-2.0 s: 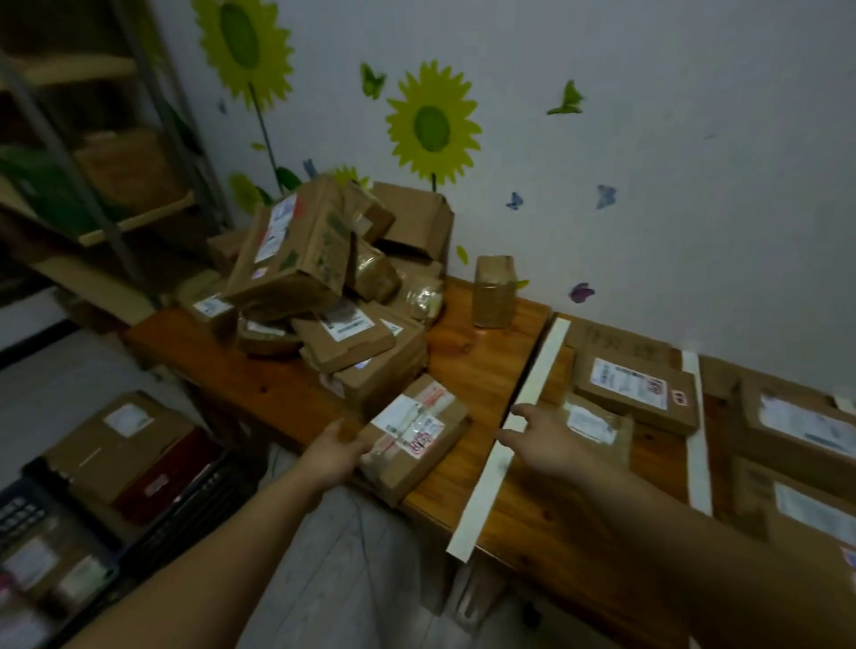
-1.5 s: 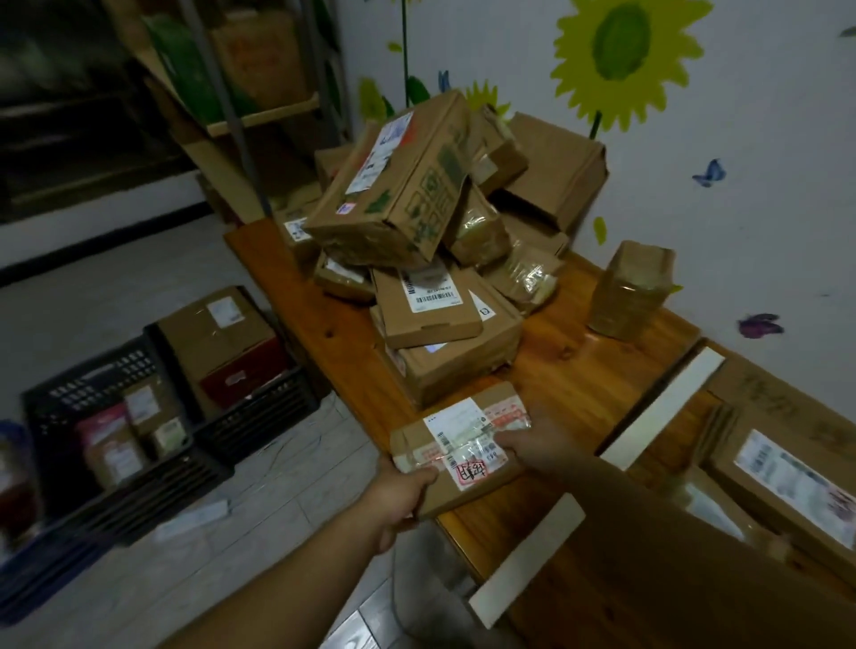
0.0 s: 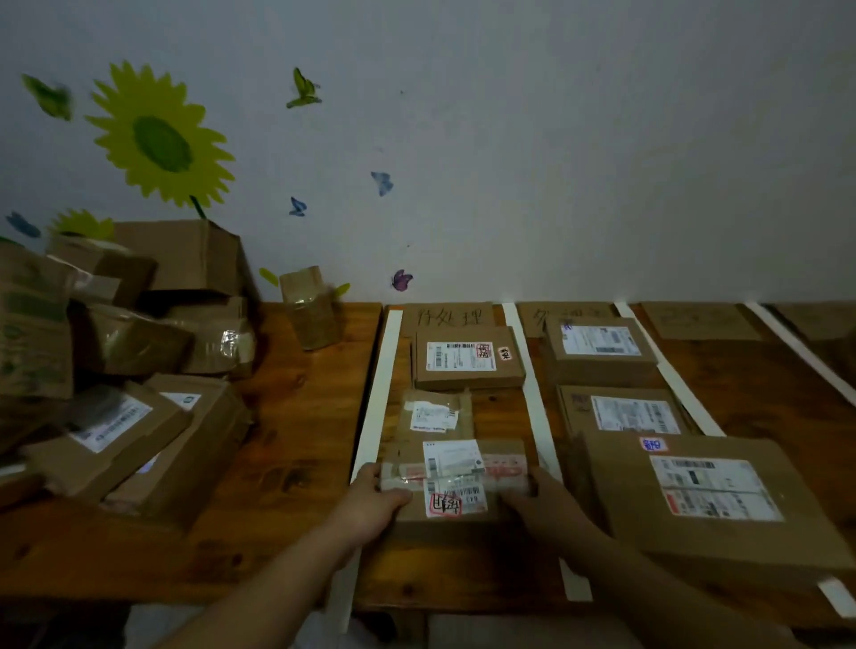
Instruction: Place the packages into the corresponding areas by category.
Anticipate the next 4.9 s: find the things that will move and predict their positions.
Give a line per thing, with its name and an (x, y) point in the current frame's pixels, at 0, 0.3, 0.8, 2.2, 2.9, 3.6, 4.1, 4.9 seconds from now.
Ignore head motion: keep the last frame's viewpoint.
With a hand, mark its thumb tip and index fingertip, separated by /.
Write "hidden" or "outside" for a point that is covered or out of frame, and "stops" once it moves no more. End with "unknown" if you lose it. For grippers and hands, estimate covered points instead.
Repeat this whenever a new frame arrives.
large printed box marked 9817: (29, 328) (29, 328) (29, 328) (45, 284) (161, 297) (729, 546) outside (804, 419)
left hand: (406, 489)/(391, 469) (412, 497)/(406, 471) (209, 418)/(180, 387) outside outside outside/(625, 550) outside outside/(818, 396)
right hand: (501, 492)/(499, 476) (493, 498)/(507, 472) (353, 387)/(361, 358) outside/(32, 280) outside/(51, 298) outside outside outside

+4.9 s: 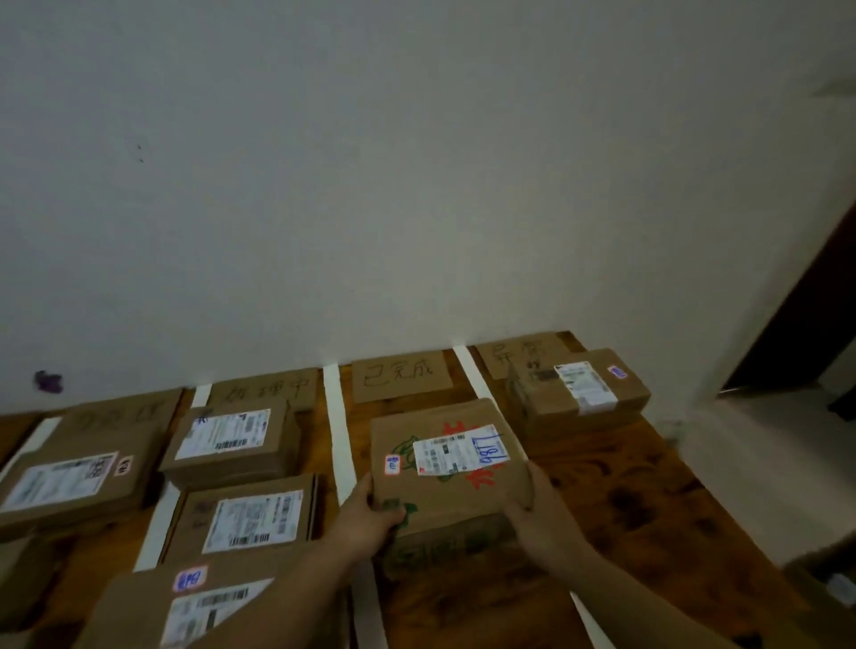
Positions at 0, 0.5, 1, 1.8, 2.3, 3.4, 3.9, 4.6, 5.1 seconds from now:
large printed box marked 9817: (448, 475) (422, 443) stops
left hand: (405, 512)/(389, 471) (397, 485)/(362, 439) (317, 459)/(295, 427) outside outside outside outside outside outside
right hand: (495, 487)/(521, 453) (463, 475)/(473, 432) (405, 426)/(419, 393) outside outside outside outside outside outside

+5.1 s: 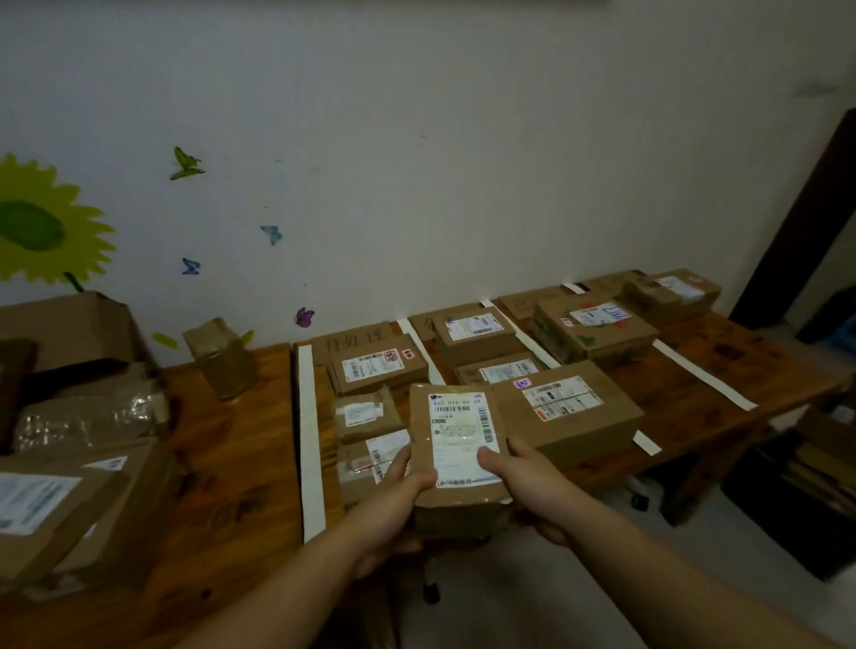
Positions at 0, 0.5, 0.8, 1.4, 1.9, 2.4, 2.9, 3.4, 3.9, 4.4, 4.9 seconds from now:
small box with red-printed tape and red stamp: (372, 464) (372, 464) (372, 464) (410, 479) (405, 506) (408, 493) (406, 486) (400, 487) stops
small taped box with pale shipping label: (459, 452) (417, 418) (420, 381) (432, 385) (424, 398) (427, 405) (419, 404) stops
flat box with white label and handwriting: (47, 515) (47, 515) (47, 515) (47, 515) (47, 515) (47, 515) (47, 515) (47, 515) (18, 516) (10, 461) (15, 384)
left hand: (437, 466)/(427, 440) (399, 428)/(387, 407) (393, 381)/(401, 381) (402, 495)/(400, 436) (405, 521)/(397, 461) (406, 515)/(396, 453) (407, 514)/(391, 452) (196, 467)/(157, 433) outside outside outside
right hand: (476, 453)/(475, 435) (412, 462)/(428, 393) (424, 407)/(431, 360) (442, 402)/(444, 365) (438, 420)/(434, 377) (429, 435)/(420, 399) (427, 438)/(413, 411) (278, 431)/(277, 409) (65, 507)/(91, 478) (59, 469)/(72, 437) (77, 442)/(103, 389)

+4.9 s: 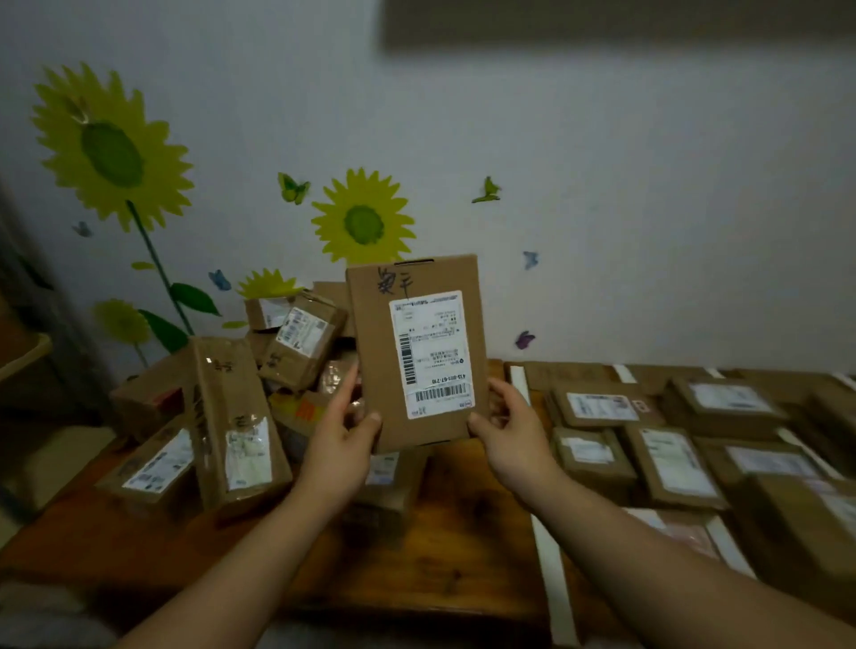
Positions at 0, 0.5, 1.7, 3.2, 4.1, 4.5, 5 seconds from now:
flat box with white label and handwriting: (419, 352) (641, 451) (823, 448) (776, 461) stops
brown box with blue-marked shipping label: (381, 479) (381, 479) (381, 479) (381, 479) (377, 465) (386, 464) (425, 384)
left hand: (378, 407)/(357, 350) (610, 500)/(592, 430) (798, 442)/(766, 418) (603, 466)/(562, 434) (342, 468)/(306, 453) (355, 463)/(346, 452) (369, 428)/(358, 394)
right hand: (469, 413)/(481, 374) (727, 555)/(729, 503) outside (695, 443)/(677, 435) (390, 452)/(398, 420) (404, 477)/(405, 452) (427, 419)/(456, 357)

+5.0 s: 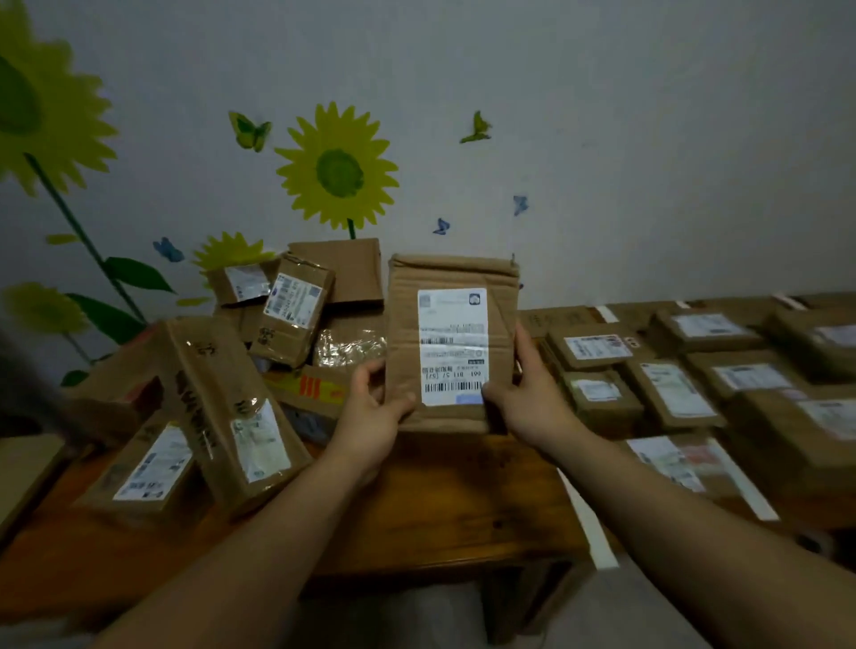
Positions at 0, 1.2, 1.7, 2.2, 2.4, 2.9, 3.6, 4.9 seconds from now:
brown box with blue-marked shipping label: (452, 343) outside outside outside outside outside outside hidden
left hand: (414, 396)/(395, 361) outside outside outside outside outside outside (548, 539)/(453, 509)
right hand: (479, 379)/(502, 310) outside outside outside outside outside outside (642, 412)/(597, 378)

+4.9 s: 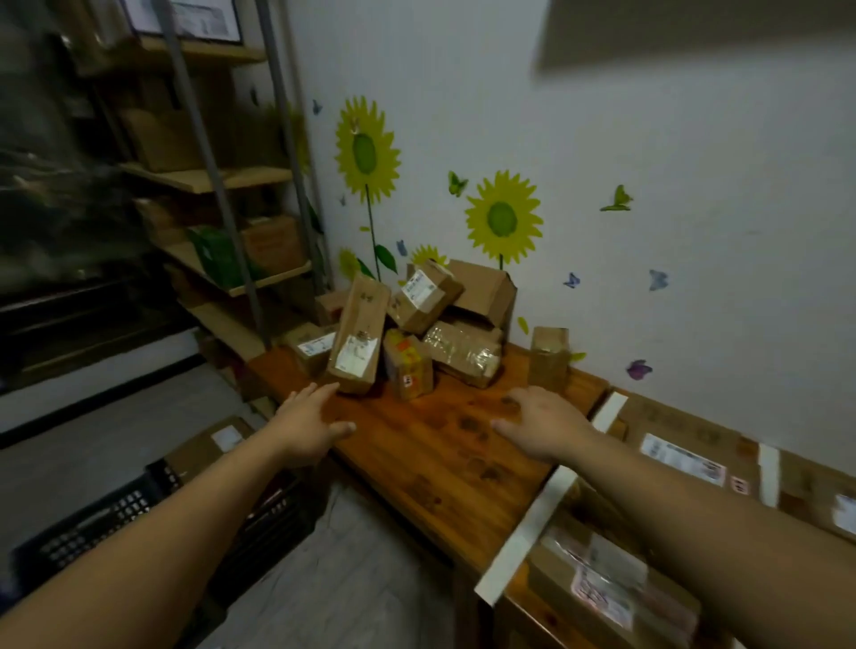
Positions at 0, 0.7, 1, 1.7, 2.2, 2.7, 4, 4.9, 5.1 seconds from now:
long narrow taped box with handwriting: (358, 335) (350, 311) (352, 320) (355, 284) (459, 277) (457, 284) hidden hidden hidden
left hand: (356, 417)/(334, 376) (335, 332)/(321, 320) (351, 333)/(342, 328) (333, 306)/(342, 279) (389, 299)/(401, 300) (388, 277)/(398, 272) outside unknown
right hand: (486, 416)/(499, 393) (376, 337)/(390, 339) (355, 348)/(365, 349) (367, 286)/(394, 276) (481, 274)/(518, 274) (517, 304)/(546, 315) unknown

